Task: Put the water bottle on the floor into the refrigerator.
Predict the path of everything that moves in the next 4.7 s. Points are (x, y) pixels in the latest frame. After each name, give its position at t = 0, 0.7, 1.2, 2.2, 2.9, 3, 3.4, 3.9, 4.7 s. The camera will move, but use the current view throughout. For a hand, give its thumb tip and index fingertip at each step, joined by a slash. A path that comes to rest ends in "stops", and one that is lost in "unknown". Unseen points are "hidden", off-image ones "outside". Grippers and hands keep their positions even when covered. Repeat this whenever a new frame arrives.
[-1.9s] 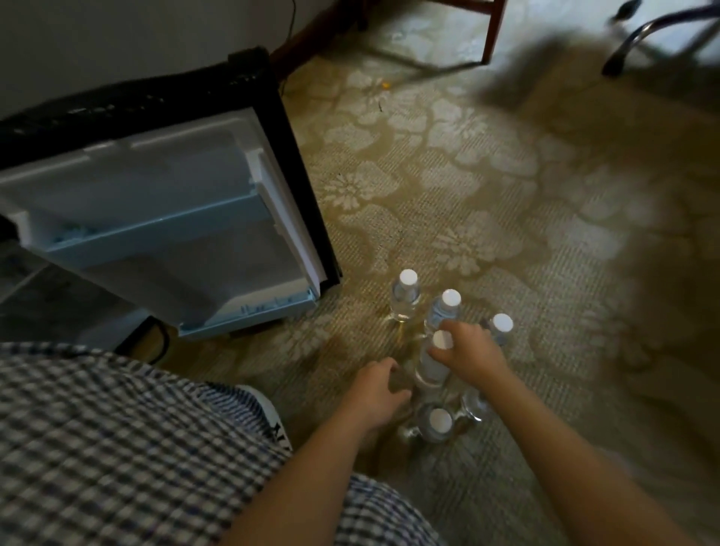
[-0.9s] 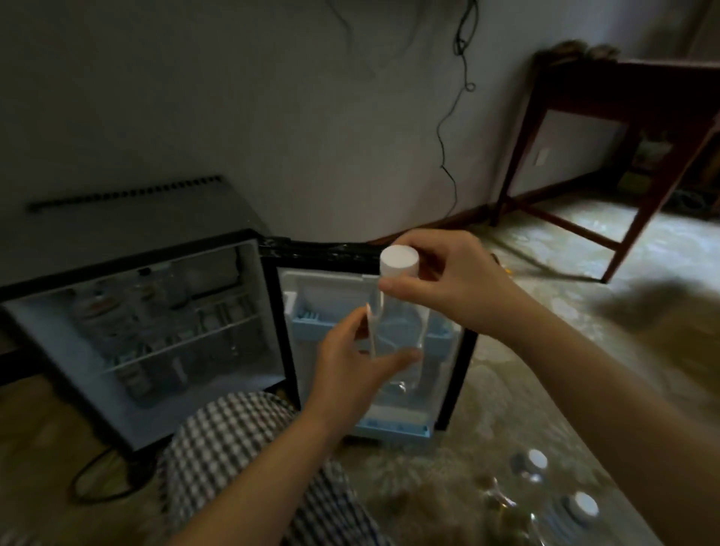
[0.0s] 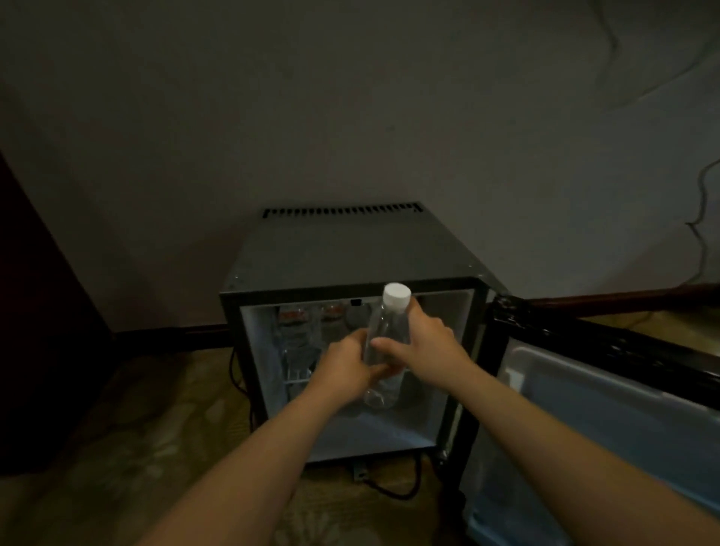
clear water bottle with white cap: (386, 347) (391, 329) (382, 335) (387, 324) stops
left hand: (398, 362)/(390, 340) (399, 353)/(397, 337) (392, 342)/(383, 322) (503, 390)/(488, 394) outside outside outside outside outside
right hand: (370, 339)/(388, 300) (388, 324)/(395, 315) (375, 315)/(382, 315) (520, 376)/(509, 364) outside outside outside outside outside

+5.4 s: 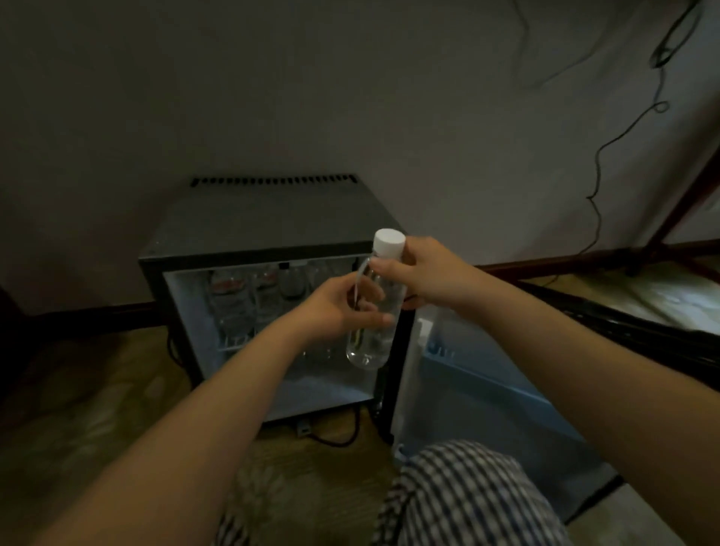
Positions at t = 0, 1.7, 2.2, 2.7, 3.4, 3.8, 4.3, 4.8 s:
clear water bottle with white cap: (375, 302) hidden (350, 289) stops

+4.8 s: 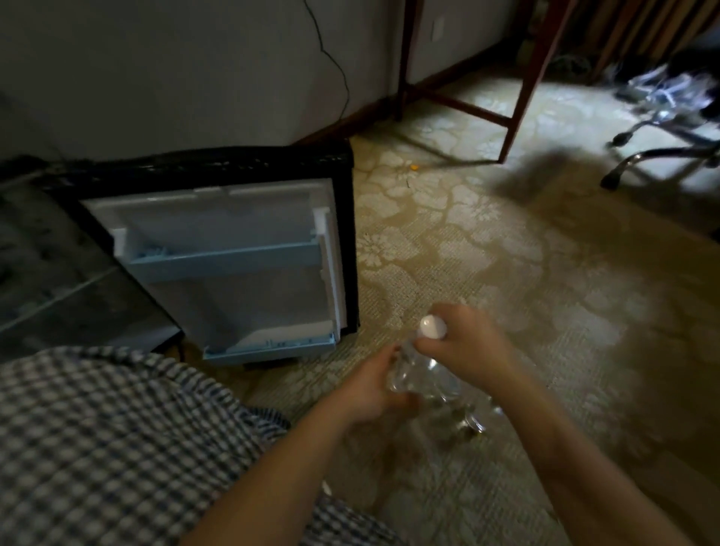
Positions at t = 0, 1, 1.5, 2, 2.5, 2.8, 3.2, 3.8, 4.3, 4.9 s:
clear water bottle with white cap: (416, 360) (188, 307) (209, 329) (205, 327) stops
clear water bottle with white cap: (477, 417) (477, 417) (477, 417) (477, 417) (477, 417) (477, 417) (477, 417) (477, 409) (373, 343) (228, 301)
left hand: (429, 396)/(418, 342) (192, 320)/(186, 292) (193, 351)/(200, 329) (190, 337)/(191, 308) (239, 319)/(244, 313) (318, 351)/(322, 346) (410, 392)/(408, 387) (428, 420)/(423, 403) (379, 377)/(379, 322) (248, 315)/(233, 295)
right hand: (413, 338)/(431, 338) (154, 295)/(179, 275) (184, 322)/(197, 306) (188, 323)/(194, 302) (269, 324)/(269, 314) (372, 349)/(368, 338) (478, 406)/(485, 374) (475, 386)/(490, 380) (361, 323)/(378, 317) (198, 289)/(213, 280)

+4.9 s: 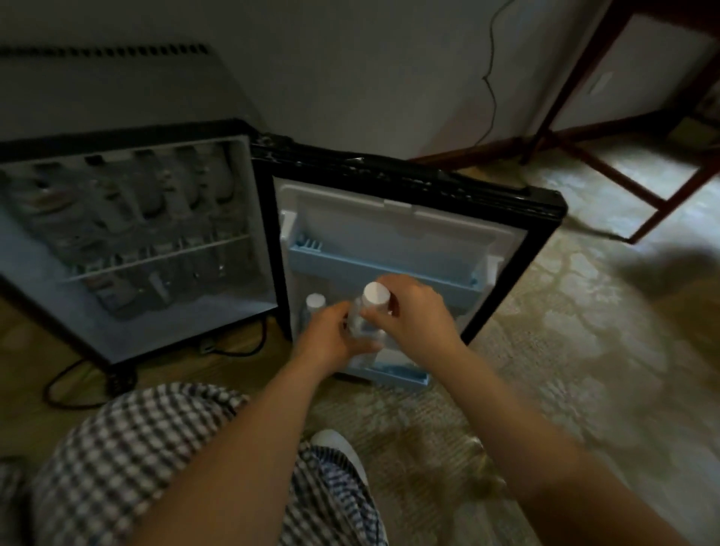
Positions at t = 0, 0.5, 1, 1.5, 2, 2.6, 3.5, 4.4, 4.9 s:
clear water bottle with white cap: (367, 319) (345, 323) stops
clear water bottle with white cap: (571, 471) (571, 471) (571, 471) (571, 471) (571, 471) (556, 477) (539, 406) (388, 336) (379, 339)
left hand: (387, 342)/(370, 313) (339, 326)/(347, 327) (341, 344)/(341, 325) (346, 346)/(346, 344) (469, 433)/(455, 424) (559, 497)/(542, 474) (544, 439)/(540, 386) (385, 357)/(373, 332) (375, 358)/(373, 340)
right hand: (360, 304)/(371, 297) (341, 315)/(347, 295) (344, 315)/(347, 309) (360, 340)/(361, 324) (506, 438)/(500, 422) (567, 488)/(570, 458) (547, 396)/(557, 386) (383, 329)/(390, 311) (376, 331)/(383, 312)

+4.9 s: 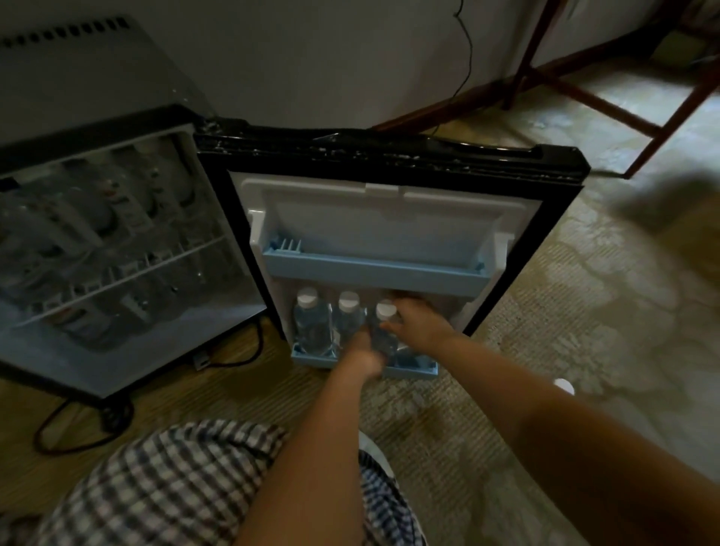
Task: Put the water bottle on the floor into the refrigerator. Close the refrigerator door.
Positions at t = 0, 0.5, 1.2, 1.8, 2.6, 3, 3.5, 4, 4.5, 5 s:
clear water bottle with white cap: (560, 390) (560, 390) (560, 390) (550, 395) (445, 326) (433, 327) (426, 335) (437, 327) (439, 336) (439, 336)
left hand: (383, 352)/(378, 331) (451, 368)/(444, 367) (559, 423)/(557, 414) (555, 429)/(527, 377) (453, 336)/(430, 321) (434, 349)/(425, 321) (429, 357)/(418, 322) (440, 353)/(438, 348) (407, 317)/(395, 315) (119, 184)/(129, 182)
right hand: (380, 323)/(385, 300) (474, 369)/(463, 361) (561, 409)/(570, 381) (555, 379)/(572, 387) (445, 318)/(445, 289) (439, 320)/(439, 298) (427, 326)/(432, 310) (449, 335)/(438, 317) (419, 309)/(414, 300) (178, 122)/(189, 140)

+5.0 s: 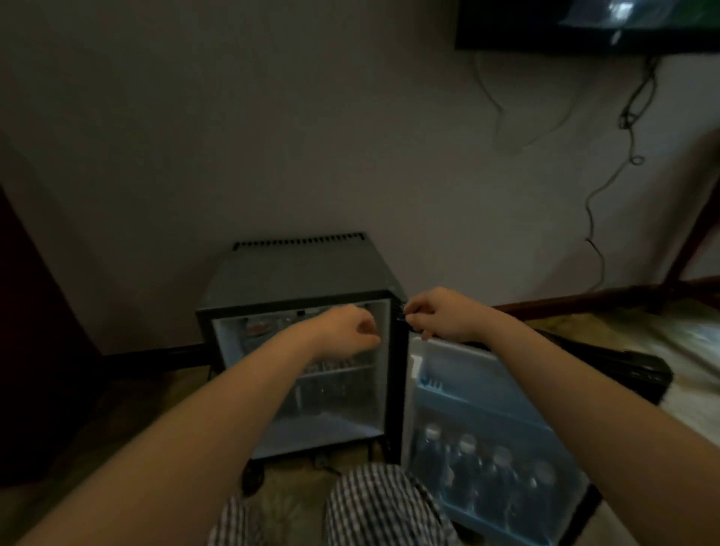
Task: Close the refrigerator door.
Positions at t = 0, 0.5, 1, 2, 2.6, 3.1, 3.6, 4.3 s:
black mini fridge door with blue shelves: (518, 433) (518, 433) (518, 433) (517, 389) (488, 427) (355, 431) (318, 356) (315, 339)
left hand: (379, 337)/(376, 334) (346, 255)/(345, 256) (406, 259)/(407, 267) (455, 345)/(454, 312) (438, 354)/(443, 321) (344, 332)/(352, 326) (213, 329)/(210, 343) (203, 304)/(220, 329)
right hand: (406, 315)/(403, 320) (350, 235)/(350, 239) (420, 258)/(422, 269) (473, 320)/(478, 346) (456, 351)/(448, 360) (379, 356)/(379, 364) (337, 323)/(340, 343) (326, 314)/(327, 343)

